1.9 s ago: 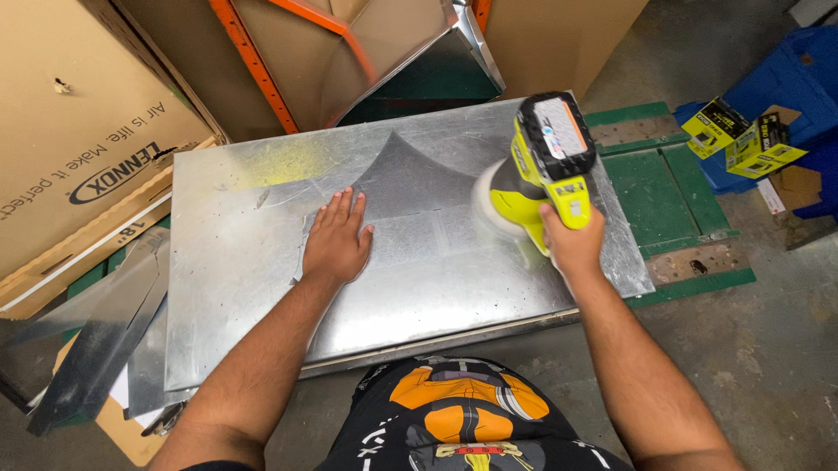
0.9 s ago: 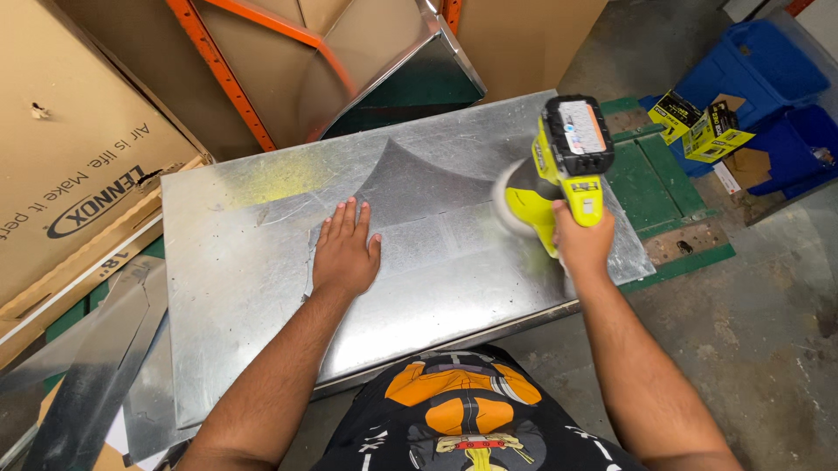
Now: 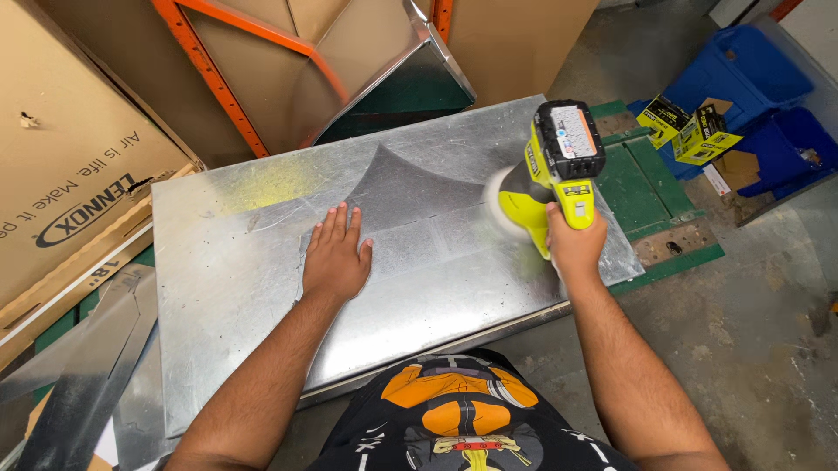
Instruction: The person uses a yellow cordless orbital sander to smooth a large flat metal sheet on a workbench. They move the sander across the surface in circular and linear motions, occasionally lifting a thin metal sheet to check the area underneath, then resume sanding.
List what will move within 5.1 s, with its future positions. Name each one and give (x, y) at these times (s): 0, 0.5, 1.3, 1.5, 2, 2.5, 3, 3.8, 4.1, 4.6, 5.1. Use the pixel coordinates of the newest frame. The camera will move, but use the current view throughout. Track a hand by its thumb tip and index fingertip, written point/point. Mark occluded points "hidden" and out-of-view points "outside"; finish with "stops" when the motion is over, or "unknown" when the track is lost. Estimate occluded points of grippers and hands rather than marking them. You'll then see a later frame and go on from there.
yellow cordless orbital sander: (551, 179) (560, 212) (588, 186) (573, 199) (558, 163) (563, 191) (572, 161) (554, 168) (585, 169) (580, 184) (610, 177)
right hand: (549, 206)/(558, 214) (556, 243)/(565, 254) (585, 215)/(592, 224) (571, 226)/(581, 235) (558, 190)/(566, 197) (561, 220)/(570, 228) (568, 189)/(576, 196) (550, 196)/(560, 206) (576, 194)/(585, 201) (574, 215)/(583, 225) (604, 203)/(610, 210)

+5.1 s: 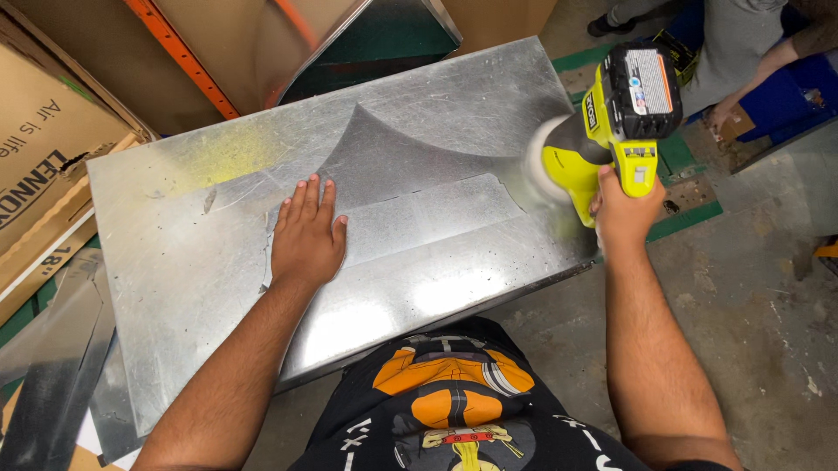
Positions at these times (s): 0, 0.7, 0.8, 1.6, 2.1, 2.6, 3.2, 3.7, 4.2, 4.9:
yellow cordless orbital sander: (610, 137) (581, 135) (590, 128) (560, 137) (610, 139) (542, 171) (500, 143) (460, 169) (404, 152) (363, 166)
left hand: (343, 219)/(330, 187) (345, 220)/(331, 187) (345, 220)/(331, 187) (345, 220)/(331, 187) (347, 221)/(334, 188) (348, 222)/(334, 187) (348, 221)/(335, 187) (349, 222)/(336, 190) (407, 225)/(401, 202) (406, 193)/(414, 197)
right hand: (601, 167)/(609, 175) (573, 167)/(582, 174) (581, 159)/(592, 167) (555, 173)/(567, 179) (598, 169)/(606, 180) (538, 208)/(549, 221) (500, 177)/(512, 184) (466, 208)/(479, 214) (404, 204)/(421, 178) (494, 210)/(493, 161)

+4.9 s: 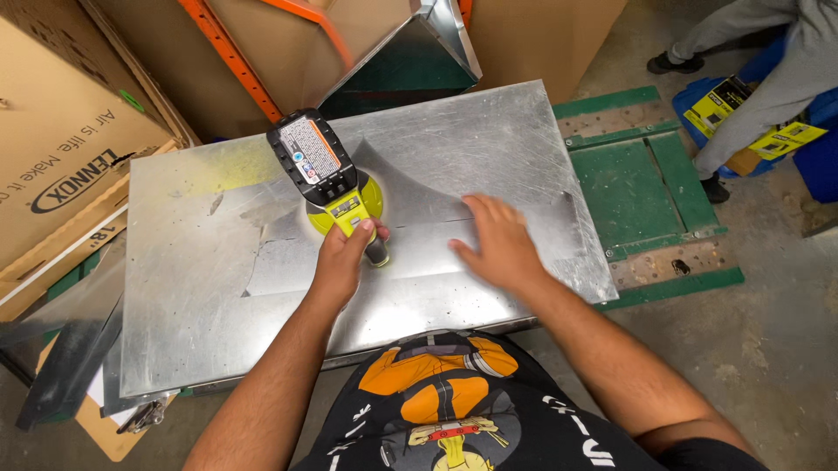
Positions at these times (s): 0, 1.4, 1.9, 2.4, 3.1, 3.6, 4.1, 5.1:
yellow cordless orbital sander: (331, 190) (337, 149) (347, 203) (340, 194) (344, 199) (346, 213) (319, 132) (345, 249)
left hand: (367, 219)/(380, 222) (344, 182)/(356, 192) (356, 244)/(374, 255) (355, 232)/(371, 245) (356, 239)/(376, 254) (356, 259)/(376, 270) (331, 161)/(347, 174) (352, 297)/(372, 306)
right hand: (453, 245)/(461, 198) (434, 248)/(432, 201) (434, 241)/(426, 201) (432, 239)/(425, 200) (430, 237)/(423, 199) stops

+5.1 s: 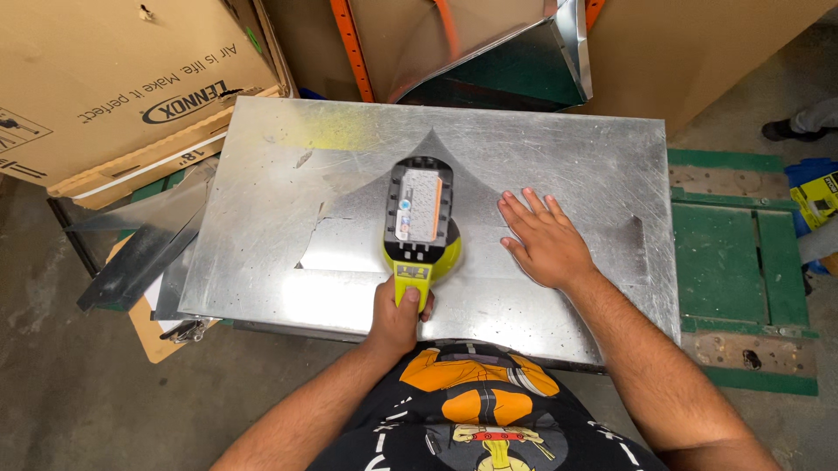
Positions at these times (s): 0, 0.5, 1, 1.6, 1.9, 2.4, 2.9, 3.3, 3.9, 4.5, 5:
yellow cordless orbital sander: (419, 235) (400, 148) (423, 199) (378, 213) (378, 206) (378, 209) (390, 205) (380, 169) (387, 216) (371, 173) (414, 227)
left hand: (414, 284)/(428, 298) (418, 188)/(414, 199) (442, 255)/(429, 259) (400, 265)/(392, 270) (398, 258)/(393, 256) (398, 260)/(393, 257) (409, 254)/(405, 260) (401, 213)/(397, 224) (409, 265)/(405, 275) (393, 211)/(392, 221) (439, 278)/(435, 290)
right hand: (503, 241)/(501, 206) (498, 248)/(499, 206) (497, 246)/(495, 211) (514, 224)/(545, 180) (556, 207)/(553, 204) (577, 209)/(602, 175) (486, 270)/(486, 223) (485, 267)/(486, 219) (485, 267)/(486, 216) (486, 260)/(486, 213) (498, 241)/(487, 211)

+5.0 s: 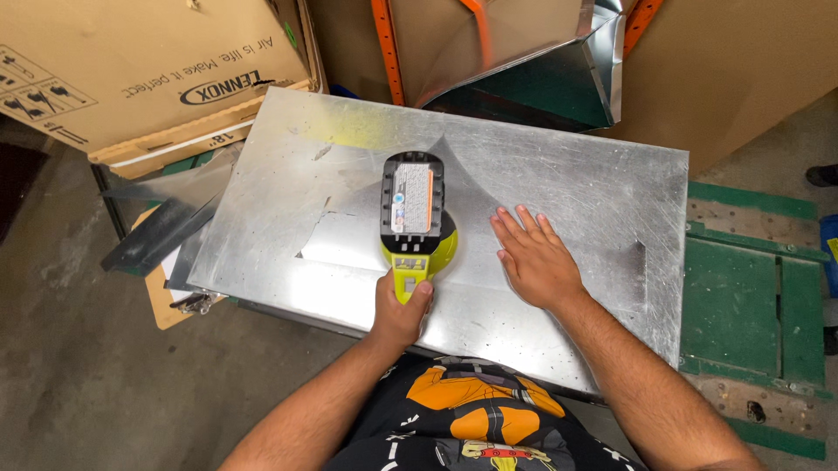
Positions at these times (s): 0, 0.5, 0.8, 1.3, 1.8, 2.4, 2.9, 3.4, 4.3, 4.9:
yellow cordless orbital sander: (415, 229) (433, 141) (432, 115) (395, 204) (390, 231) (410, 132) (398, 192) (385, 242) (370, 166) (354, 240)
left hand: (433, 282)/(428, 293) (451, 183)/(446, 197) (448, 152)/(445, 166) (404, 255)/(402, 264) (390, 286)/(383, 294) (418, 170)/(416, 184) (402, 235)/(402, 250) (388, 288)/(390, 304) (373, 200)/(375, 214) (358, 283)/(363, 300)
right hand: (499, 253)/(492, 223) (492, 260)/(497, 220) (493, 260)/(496, 220) (487, 257)/(490, 219) (487, 260)/(486, 219) (481, 262)/(488, 218) stops

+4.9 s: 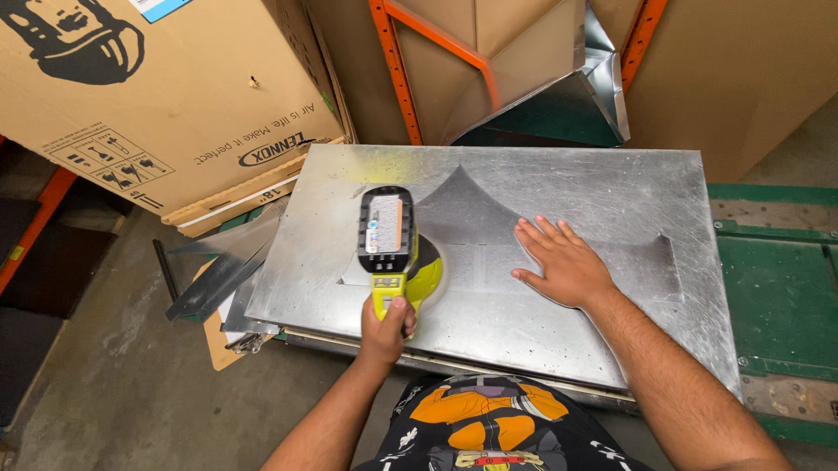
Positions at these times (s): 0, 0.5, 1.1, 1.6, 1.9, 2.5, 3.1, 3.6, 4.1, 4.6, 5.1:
yellow cordless orbital sander: (394, 255) (429, 200) (387, 226) (437, 216) (413, 188) (392, 250) (419, 185) (380, 228) (418, 224) (413, 193) (395, 231)
left hand: (401, 294)/(406, 312) (437, 232)/(438, 246) (391, 260)/(396, 274) (450, 255)/(449, 269) (423, 220)/(424, 232) (405, 287)/(411, 303) (431, 217)/(433, 231) (396, 262)/(403, 275) (431, 261)/(434, 273) (425, 223)/(426, 236) (408, 267)/(413, 279)

